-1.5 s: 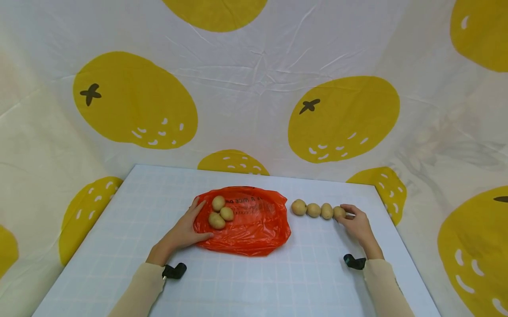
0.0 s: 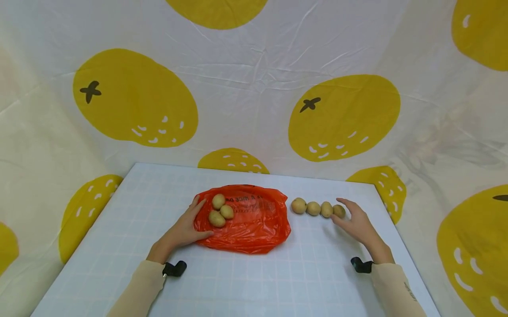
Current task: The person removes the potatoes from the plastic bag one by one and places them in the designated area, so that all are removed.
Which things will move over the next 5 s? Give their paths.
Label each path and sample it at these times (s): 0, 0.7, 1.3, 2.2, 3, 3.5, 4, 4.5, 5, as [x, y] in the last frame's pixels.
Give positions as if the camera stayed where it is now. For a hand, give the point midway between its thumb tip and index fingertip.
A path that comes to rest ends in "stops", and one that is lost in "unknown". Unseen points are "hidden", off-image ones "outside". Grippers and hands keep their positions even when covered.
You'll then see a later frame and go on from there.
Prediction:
right hand: [336, 209] [310, 199] [282, 192] [241, 193] [228, 199] [224, 207] [223, 210] stops

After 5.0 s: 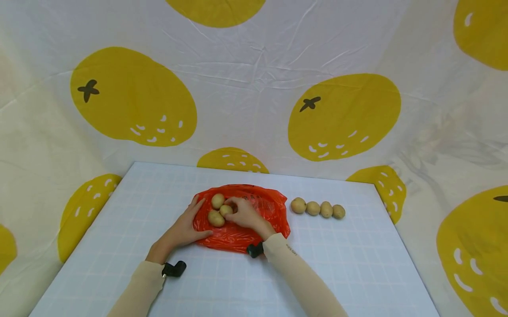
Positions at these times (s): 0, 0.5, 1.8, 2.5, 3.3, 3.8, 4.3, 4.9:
small round potato: [226, 211] [229, 204] [267, 192] [282, 195] [293, 201] [297, 207] [297, 215] [298, 218]
right hand: [222, 211] [226, 204] [266, 192] [281, 194] [292, 200] [296, 209] [297, 215] [298, 219]

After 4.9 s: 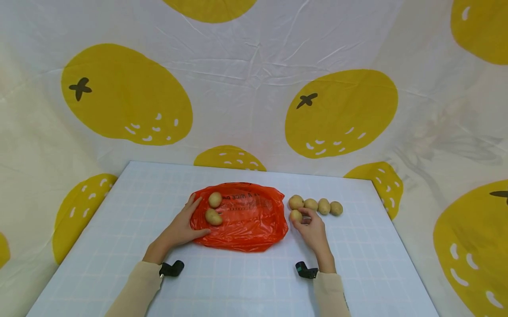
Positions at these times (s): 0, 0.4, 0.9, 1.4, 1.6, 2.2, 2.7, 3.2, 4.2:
right hand: [295, 217] [296, 216] [296, 216] [297, 215] [297, 213] [286, 203] [269, 201] [249, 197] [224, 202]

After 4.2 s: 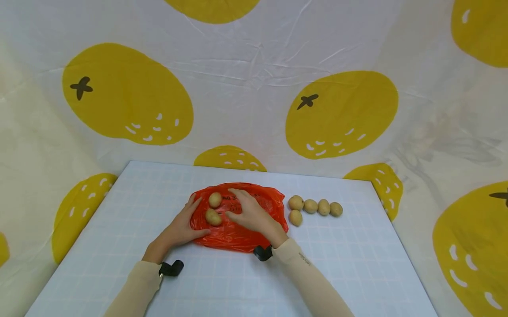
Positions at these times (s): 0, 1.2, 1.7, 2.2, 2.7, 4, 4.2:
oblong potato: [214, 217] [213, 217] [213, 216] [213, 216] [213, 215] [227, 207] [228, 209]
right hand: [224, 202] [211, 213] [208, 214] [208, 217] [209, 215] [224, 208] [224, 210]

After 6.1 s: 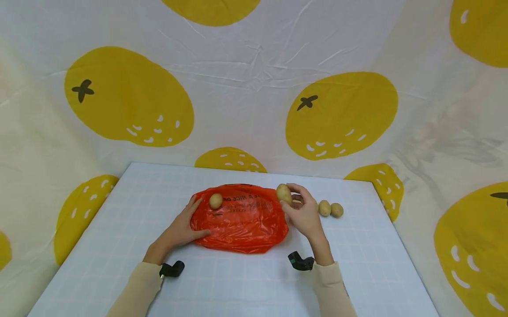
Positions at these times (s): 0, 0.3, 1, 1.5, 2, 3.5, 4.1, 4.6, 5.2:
oblong potato: [284, 195] [296, 199] [315, 213] [313, 219] [310, 222] stops
right hand: [284, 195] [296, 199] [315, 213] [314, 219] [311, 221] [313, 220] [307, 208] [286, 196] [261, 189]

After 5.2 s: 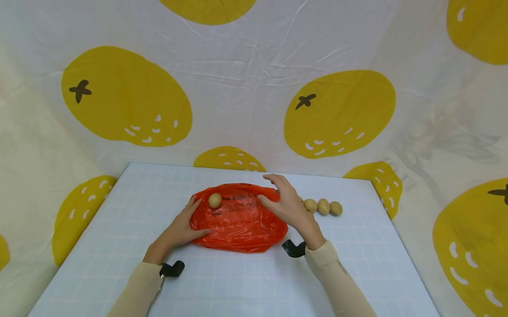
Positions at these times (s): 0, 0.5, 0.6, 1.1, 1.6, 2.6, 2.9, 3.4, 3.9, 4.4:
right hand: [260, 188] [242, 188] [239, 188] [229, 189] [223, 193] [214, 201] [211, 201] [209, 203] stops

